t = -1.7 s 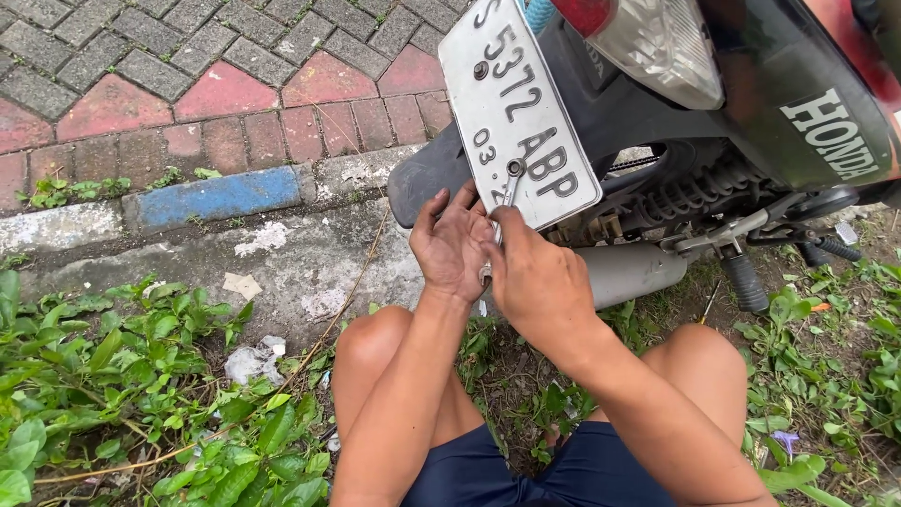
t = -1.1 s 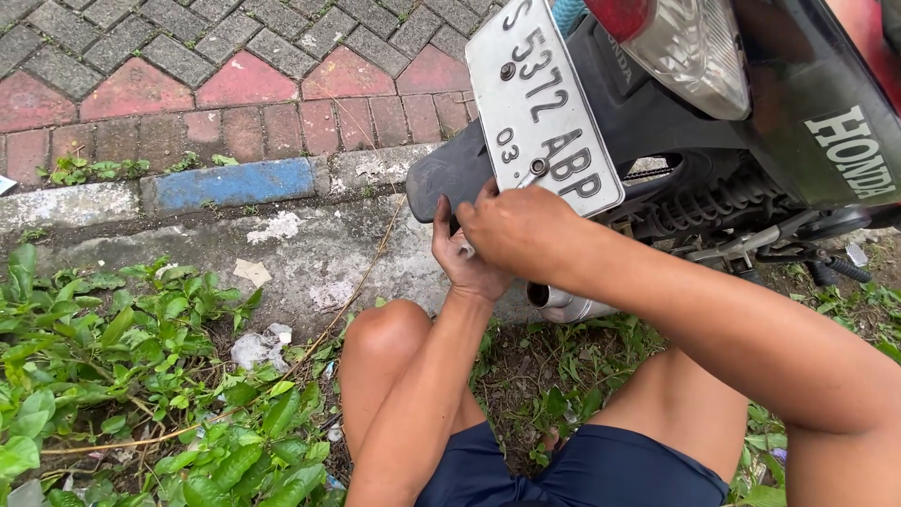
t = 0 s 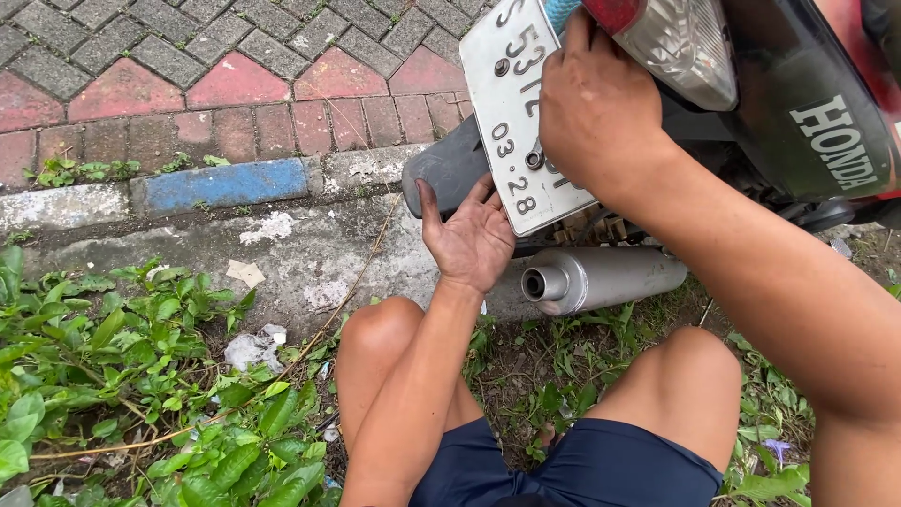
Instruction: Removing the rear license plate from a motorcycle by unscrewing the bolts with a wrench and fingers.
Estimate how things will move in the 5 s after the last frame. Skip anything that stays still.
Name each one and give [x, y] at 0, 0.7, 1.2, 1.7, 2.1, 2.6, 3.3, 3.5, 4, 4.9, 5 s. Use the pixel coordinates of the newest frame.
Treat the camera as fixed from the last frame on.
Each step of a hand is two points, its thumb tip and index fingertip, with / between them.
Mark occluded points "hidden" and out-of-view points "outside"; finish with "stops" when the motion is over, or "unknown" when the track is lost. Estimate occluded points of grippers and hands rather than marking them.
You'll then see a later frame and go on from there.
silver combination wrench: [543, 145] [562, 126] [562, 131] [568, 113] [452, 138] [578, 145] [579, 146] [582, 147] [584, 144] [523, 189] [525, 177]
left hand: [422, 183]/[499, 167] [423, 179]/[498, 166] [425, 177]/[504, 162] [515, 199]/[502, 170] [514, 200]/[508, 163] [514, 202]/[504, 169] [513, 202]/[503, 170] [514, 202]/[504, 168] [514, 202]/[504, 168] [507, 194]/[509, 167] [501, 196]/[505, 170]
right hand: [562, 93]/[574, 65] [595, 103]/[593, 111] [597, 107]/[589, 107] [585, 119]/[577, 125] [484, 131]/[452, 114] [606, 158]/[546, 144] [593, 163]/[555, 142] [601, 165]/[554, 145] [600, 154]/[561, 141] [488, 250]/[500, 242] [471, 253]/[481, 230]

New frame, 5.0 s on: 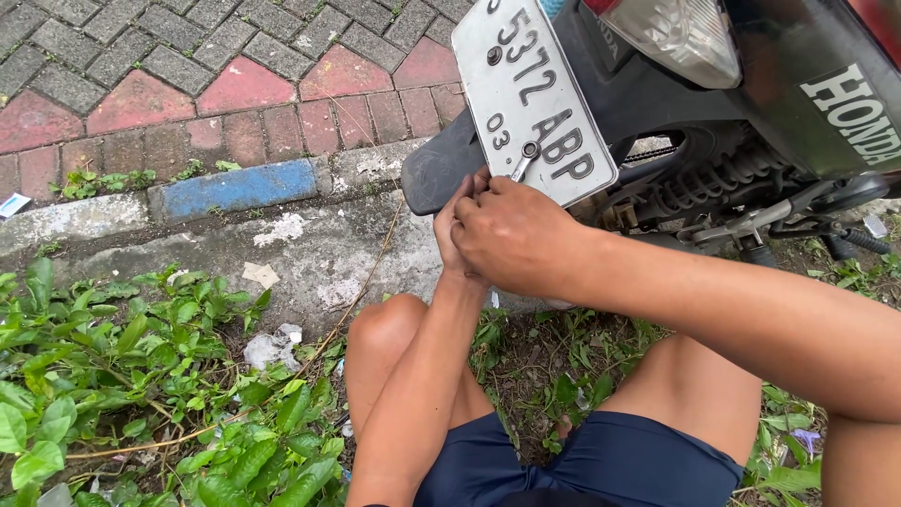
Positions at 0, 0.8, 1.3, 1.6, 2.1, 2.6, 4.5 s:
silver combination wrench: [518, 172] [530, 149] [538, 136] [562, 82] [557, 107] [496, 138] [520, 170]
left hand: [496, 192]/[499, 165] [485, 207]/[494, 166] [482, 207]/[497, 163] [480, 208]/[494, 165] [480, 207]/[497, 163] [481, 207]/[499, 165] [462, 216]/[481, 178]
right hand: [466, 253]/[475, 229] [453, 67]/[448, 76] [522, 69]/[549, 59] [555, 105]/[559, 83] [600, 112]/[566, 94] [545, 127]/[528, 131] [461, 237]/[473, 240]

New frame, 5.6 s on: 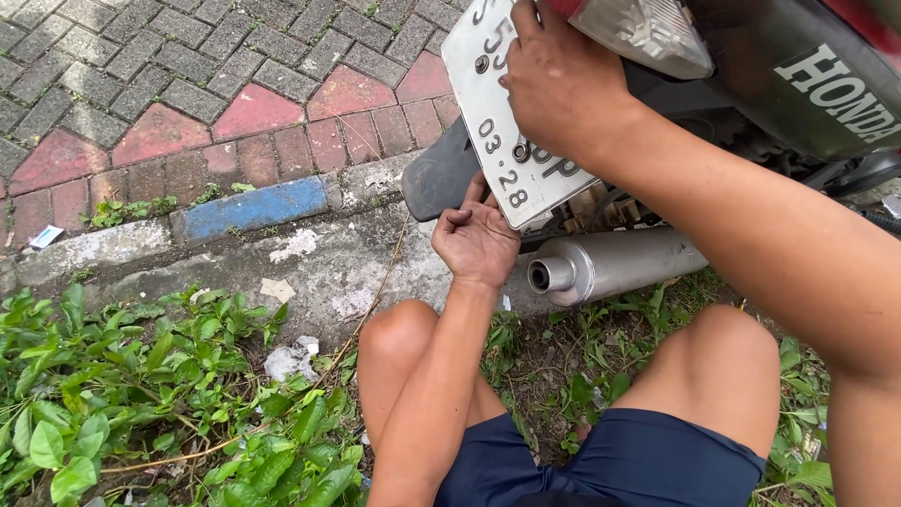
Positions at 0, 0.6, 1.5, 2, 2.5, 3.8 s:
silver combination wrench: [525, 138] [535, 115] [555, 141] [523, 202] [518, 166] [539, 128]
left hand: [468, 211]/[484, 170] [468, 210]/[487, 166] [469, 212]/[489, 169] [467, 214]/[488, 173] [454, 218]/[456, 195] [472, 211]/[490, 169]
right hand: [507, 77]/[534, 62] [534, 89]/[534, 93] [592, 159]/[543, 134] [525, 268]/[527, 255] [448, 202]/[453, 211] [567, 106]/[556, 99]

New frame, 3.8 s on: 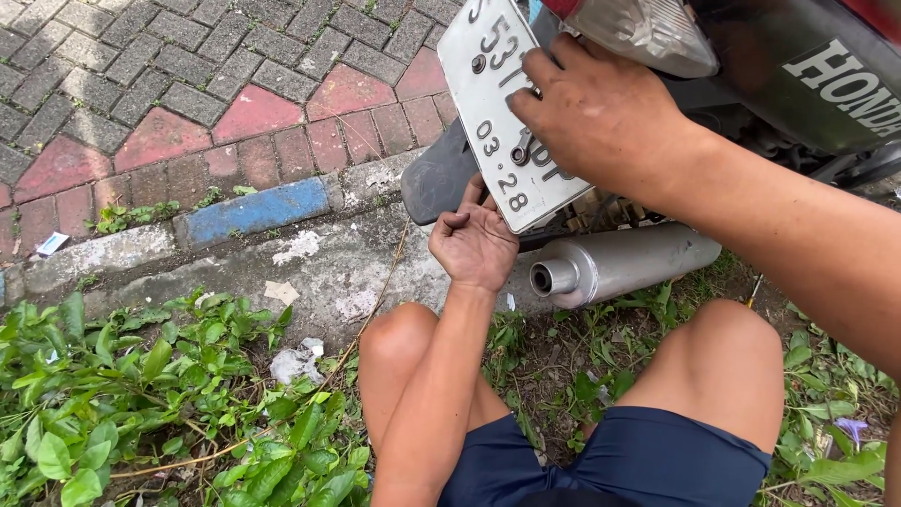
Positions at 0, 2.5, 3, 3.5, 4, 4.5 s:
silver combination wrench: [529, 130] [510, 169] [516, 151] [522, 134] [522, 131] [520, 143]
left hand: [465, 214]/[484, 171] [446, 217]/[476, 179] [423, 196]/[483, 160] [418, 193]/[482, 173] [423, 189]/[487, 169] [441, 189]/[490, 163]
right hand: [557, 107]/[546, 100] [446, 243]/[459, 228] [430, 110]/[423, 90] [506, 48]/[499, 45] [530, 69]/[502, 42] [509, 63]/[474, 38]

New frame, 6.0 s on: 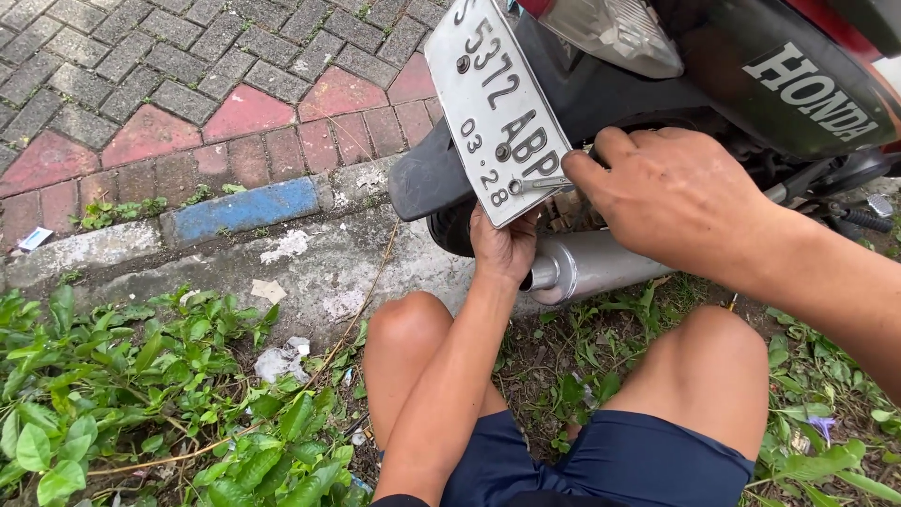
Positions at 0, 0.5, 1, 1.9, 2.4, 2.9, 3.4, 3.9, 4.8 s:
silver combination wrench: [562, 180] [575, 138] [553, 135] [535, 180] [502, 197] [494, 167] [505, 145] [503, 133] [533, 163]
left hand: [506, 185]/[502, 167] [510, 183]/[511, 170] [509, 179]/[514, 174] [473, 209]/[477, 204] [474, 211]/[478, 205] [501, 189]/[508, 181] [511, 184]/[510, 168] [505, 184]/[503, 167] [503, 191]/[503, 186]
right hand: [615, 178]/[605, 178] [604, 154]/[545, 126] [595, 153]/[539, 133] [552, 212]/[530, 182] [490, 266]/[492, 257] [434, 195]/[446, 206] [448, 75]/[458, 85] [505, 59]/[499, 71] [475, 58]/[443, 47]

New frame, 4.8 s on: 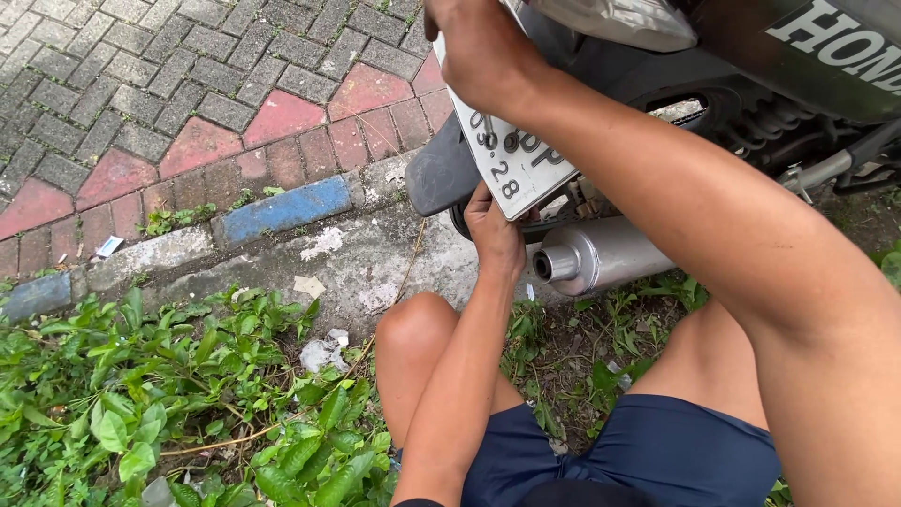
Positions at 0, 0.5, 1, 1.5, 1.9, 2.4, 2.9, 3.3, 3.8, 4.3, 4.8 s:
silver combination wrench: [526, 157] [545, 193] [624, 274] [524, 203] [522, 193] [532, 190] [530, 184] [527, 180] stops
left hand: [513, 182]/[512, 177] [430, 190]/[428, 184] [544, 205]/[509, 155] [537, 200]/[535, 136] [544, 204]/[536, 147] [547, 205]/[544, 147] [550, 203]/[546, 142] [549, 204]/[549, 142] [544, 209]/[543, 142] [511, 144]/[510, 141] [511, 142]/[500, 142]
right hand: [469, 50]/[435, 42] [520, 112]/[490, 96] [609, 249]/[568, 228] [530, 195]/[513, 175] [534, 180]/[513, 168] [541, 176]/[527, 167] [544, 179]/[524, 177] [545, 179]/[525, 171] [539, 191]/[510, 190] [552, 193]/[522, 177] [536, 196]/[520, 198]

